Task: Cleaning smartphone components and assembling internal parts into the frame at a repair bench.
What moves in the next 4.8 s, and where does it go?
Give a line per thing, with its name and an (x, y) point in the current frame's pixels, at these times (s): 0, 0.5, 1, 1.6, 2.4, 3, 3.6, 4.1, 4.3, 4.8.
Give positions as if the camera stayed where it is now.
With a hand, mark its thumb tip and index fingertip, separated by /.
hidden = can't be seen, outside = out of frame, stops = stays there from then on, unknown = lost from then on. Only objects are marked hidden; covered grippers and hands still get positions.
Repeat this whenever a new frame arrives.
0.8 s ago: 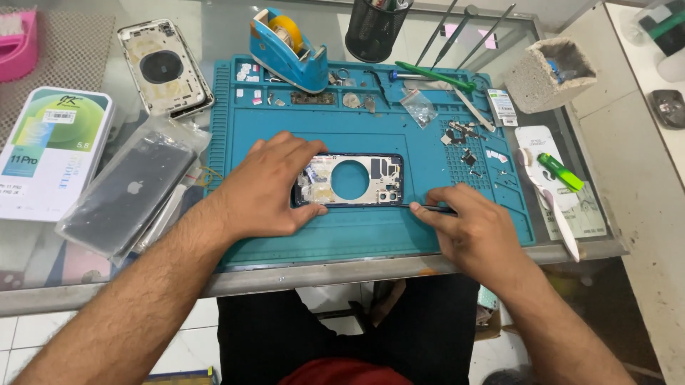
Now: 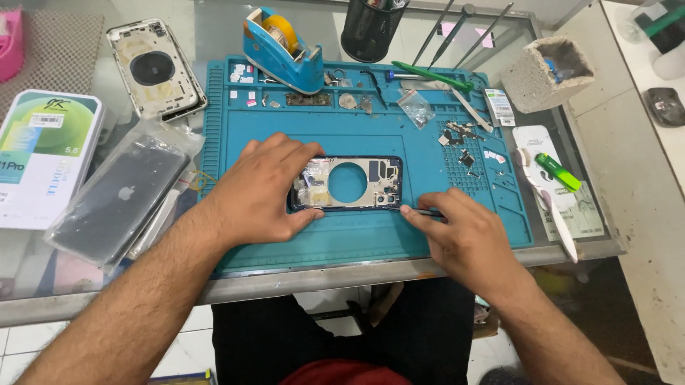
thin metal scraping tool: (422, 212) (429, 211) (430, 208) (413, 208) (410, 210) (404, 209) (401, 209) (404, 208) (411, 207) hidden
right hand: (427, 215)/(402, 214) (435, 217)/(410, 216) (438, 214)/(414, 214) (424, 215)/(403, 208) (411, 210)/(403, 206) (404, 210)/(402, 208) (400, 215)/(400, 207) (398, 210)/(392, 200) (406, 206)/(396, 201) (465, 207)/(458, 202)

